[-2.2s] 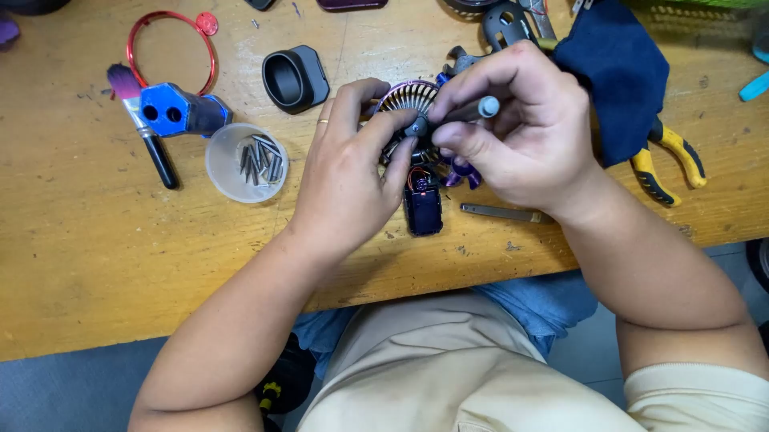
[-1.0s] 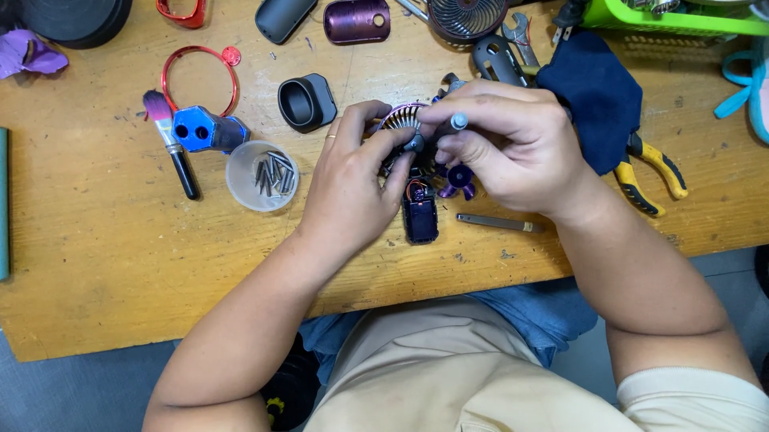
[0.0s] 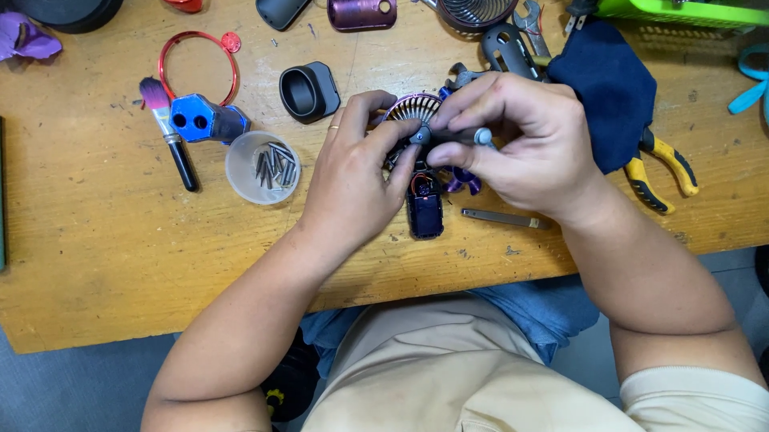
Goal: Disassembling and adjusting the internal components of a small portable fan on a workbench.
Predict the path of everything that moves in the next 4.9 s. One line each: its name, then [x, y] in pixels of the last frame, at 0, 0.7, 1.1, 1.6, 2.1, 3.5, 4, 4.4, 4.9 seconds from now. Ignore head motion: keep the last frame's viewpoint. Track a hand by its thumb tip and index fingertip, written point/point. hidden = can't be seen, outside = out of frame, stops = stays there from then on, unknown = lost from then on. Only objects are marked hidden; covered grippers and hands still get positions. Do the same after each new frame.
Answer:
mini fan body with rear grille and motor: [419, 149] [422, 148] [423, 149] [424, 147] [426, 148] [427, 147] [442, 142] [441, 133] [434, 135]
gray precision screwdriver: [463, 136] [464, 128] [461, 127] [463, 131] [464, 132] [460, 122] [479, 45] [402, 29] [323, 12]
right hand: [429, 160]/[456, 132] [438, 145]/[463, 122] [439, 146]/[451, 121] [436, 150]/[462, 119] [433, 151]/[466, 118] [436, 130]/[447, 115] [469, 41]/[479, 34] unknown

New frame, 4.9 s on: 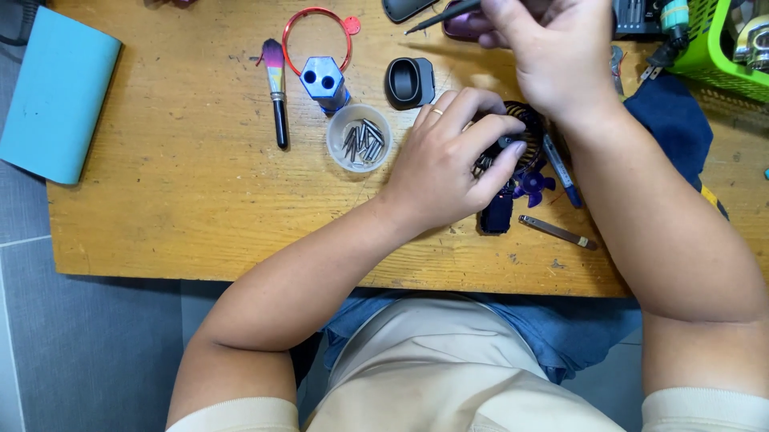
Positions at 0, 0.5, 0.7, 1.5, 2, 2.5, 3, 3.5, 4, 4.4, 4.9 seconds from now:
mini fan body with rear grille and motor: [509, 142] [504, 152] [504, 152] [504, 152] [504, 152] [504, 152] [500, 140] [498, 136] [498, 137] [495, 139] [489, 141]
gray precision screwdriver: [457, 12] [591, 80] [583, 93] [602, 100] [603, 112] [621, 114] [561, 136] [544, 135] [537, 140] [537, 140] [539, 124]
left hand: [518, 148]/[517, 127] [460, 79]/[498, 88] [471, 93]/[486, 103] [488, 108]/[500, 102] [490, 119]/[500, 119] [536, 201]/[516, 197] [507, 220]/[501, 159] [506, 201]/[498, 157] [508, 197]/[496, 166] stops
right hand: outside [623, 79]/[623, 64] [603, 93]/[604, 76] [623, 101]/[626, 86] [627, 111]/[624, 103] [619, 114]/[633, 93] [545, 136]/[548, 115] [529, 138]/[534, 115] [524, 146]/[528, 121] [511, 143]/[531, 127] [514, 132]/[541, 117]

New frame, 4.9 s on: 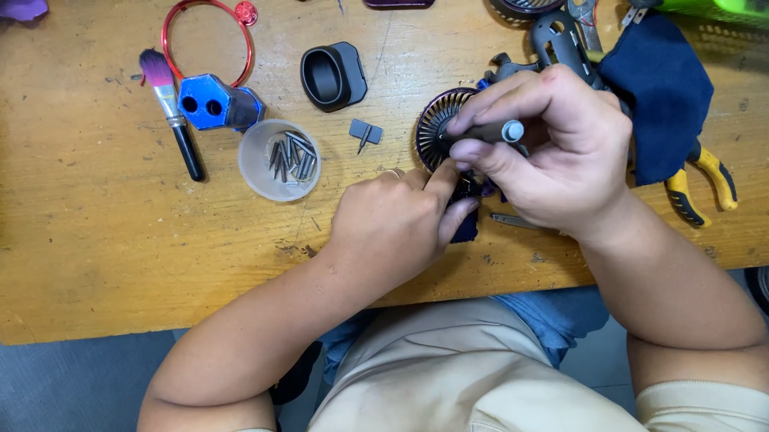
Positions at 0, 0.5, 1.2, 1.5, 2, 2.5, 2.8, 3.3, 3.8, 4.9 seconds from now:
gray precision screwdriver: [483, 134] [473, 138] [466, 134] [470, 138] [472, 139] [472, 142] [467, 151] [468, 141] [473, 153] [476, 155]
left hand: [469, 206]/[453, 161] [469, 200]/[454, 159] [469, 199]/[448, 168] [469, 199]/[445, 174] [471, 199]/[456, 164] [468, 198]/[440, 177] [469, 199]/[444, 167] [469, 199]/[444, 174] [470, 199]/[442, 171] [471, 200]/[433, 187]
right hand: [453, 147]/[485, 125] [456, 157]/[466, 111] [449, 156]/[462, 117] [443, 158]/[482, 132] [461, 149]/[438, 120] [443, 159]/[477, 141] [440, 159]/[462, 146] [444, 157]/[464, 112] [458, 153]/[452, 143] [444, 167]/[477, 148]

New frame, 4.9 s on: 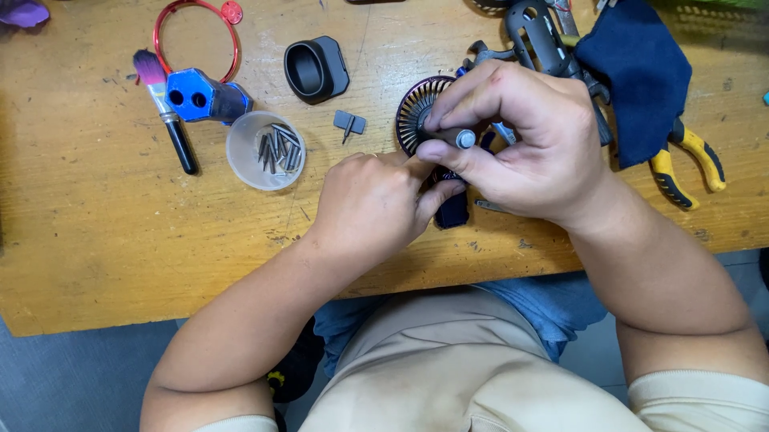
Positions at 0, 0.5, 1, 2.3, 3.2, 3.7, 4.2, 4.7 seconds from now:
mini fan body with rear grille and motor: [421, 124] [420, 123] [421, 124] [435, 133] [440, 129] [444, 124] [440, 132] [430, 112]
gray precision screwdriver: [451, 137] [452, 140] [451, 131] [558, 53] [534, 87] [534, 87] [534, 87] hidden
purple fan blade: hidden hidden hidden [484, 168] [480, 166] [475, 160] [524, 105] [477, 92]
left hand: [456, 186]/[419, 176] [456, 186]/[427, 164] [456, 186]/[432, 158] outside [427, 135]/[400, 69] [429, 129]/[409, 81] [416, 99]/[443, 111] [395, 85]/[435, 82]
right hand: [417, 147]/[447, 128] [429, 135]/[429, 127] [417, 139]/[434, 117] [541, 49]/[530, 21] [486, 183]/[486, 138] [488, 168]/[489, 144] [517, 128]/[533, 81] [481, 118]/[477, 64]

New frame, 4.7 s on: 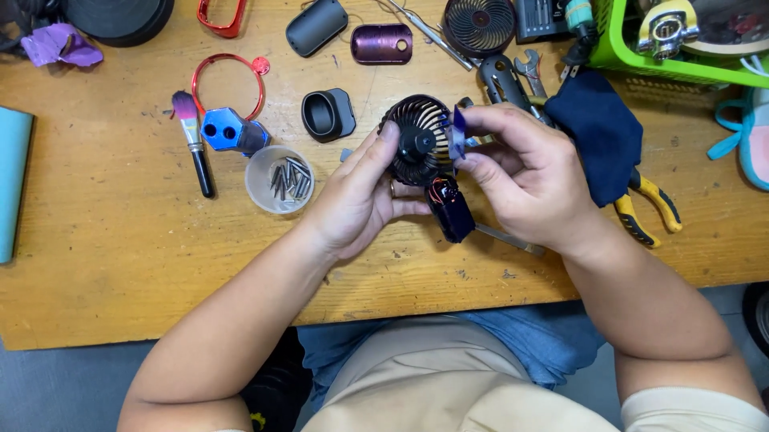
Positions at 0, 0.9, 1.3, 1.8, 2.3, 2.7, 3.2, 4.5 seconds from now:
mini fan body with rear grille and motor: [421, 151] [421, 155] [421, 156] [423, 150] [423, 155] [429, 172] [425, 180] [419, 156]
purple fan blade: [458, 136] [442, 151] [441, 151] [442, 149] [441, 153] [438, 153] [433, 162] [420, 144]
front fan grille with handle cover: [484, 36] [484, 36] [484, 36] [484, 36] [484, 36] [484, 36] [484, 36] [502, 65]
left hand: [392, 128]/[425, 128] [410, 153]/[430, 129] [409, 154]/[432, 131] [419, 162]/[433, 126] [420, 167]/[439, 147] [411, 150]/[447, 153] [423, 170]/[431, 147] [407, 143]/[416, 134]
right hand: [463, 157]/[459, 115] [444, 163]/[443, 129] [444, 164]/[443, 130] [445, 160]/[444, 131] [437, 169]/[444, 135] [433, 176]/[435, 142] [442, 176]/[430, 143] [496, 100]/[521, 68]

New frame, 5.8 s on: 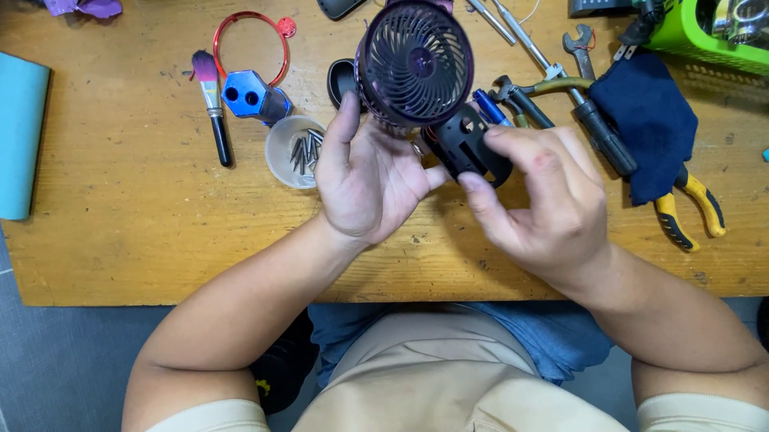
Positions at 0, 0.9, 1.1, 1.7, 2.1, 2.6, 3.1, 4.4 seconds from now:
mini fan body with rear grille and motor: [390, 118] [384, 103] [383, 105] [400, 125] [400, 128] [401, 129] [403, 136] [428, 90]
front fan grille with handle cover: [424, 74] [447, 61] [445, 63] [422, 76] [415, 79] [412, 81] [411, 87] [432, 73]
left hand: [353, 94]/[431, 70] [434, 130]/[434, 101] [434, 131]/[432, 100] [361, 103]/[435, 83] [352, 102]/[440, 76] [352, 102]/[438, 70] [421, 152]/[445, 92] [443, 134]/[461, 126]
right hand: [463, 174]/[493, 140] [491, 165]/[523, 127] [491, 166]/[520, 129] [463, 172]/[494, 135] [456, 167]/[484, 135] [451, 170]/[481, 131] [444, 170]/[474, 133] [478, 156]/[481, 121]

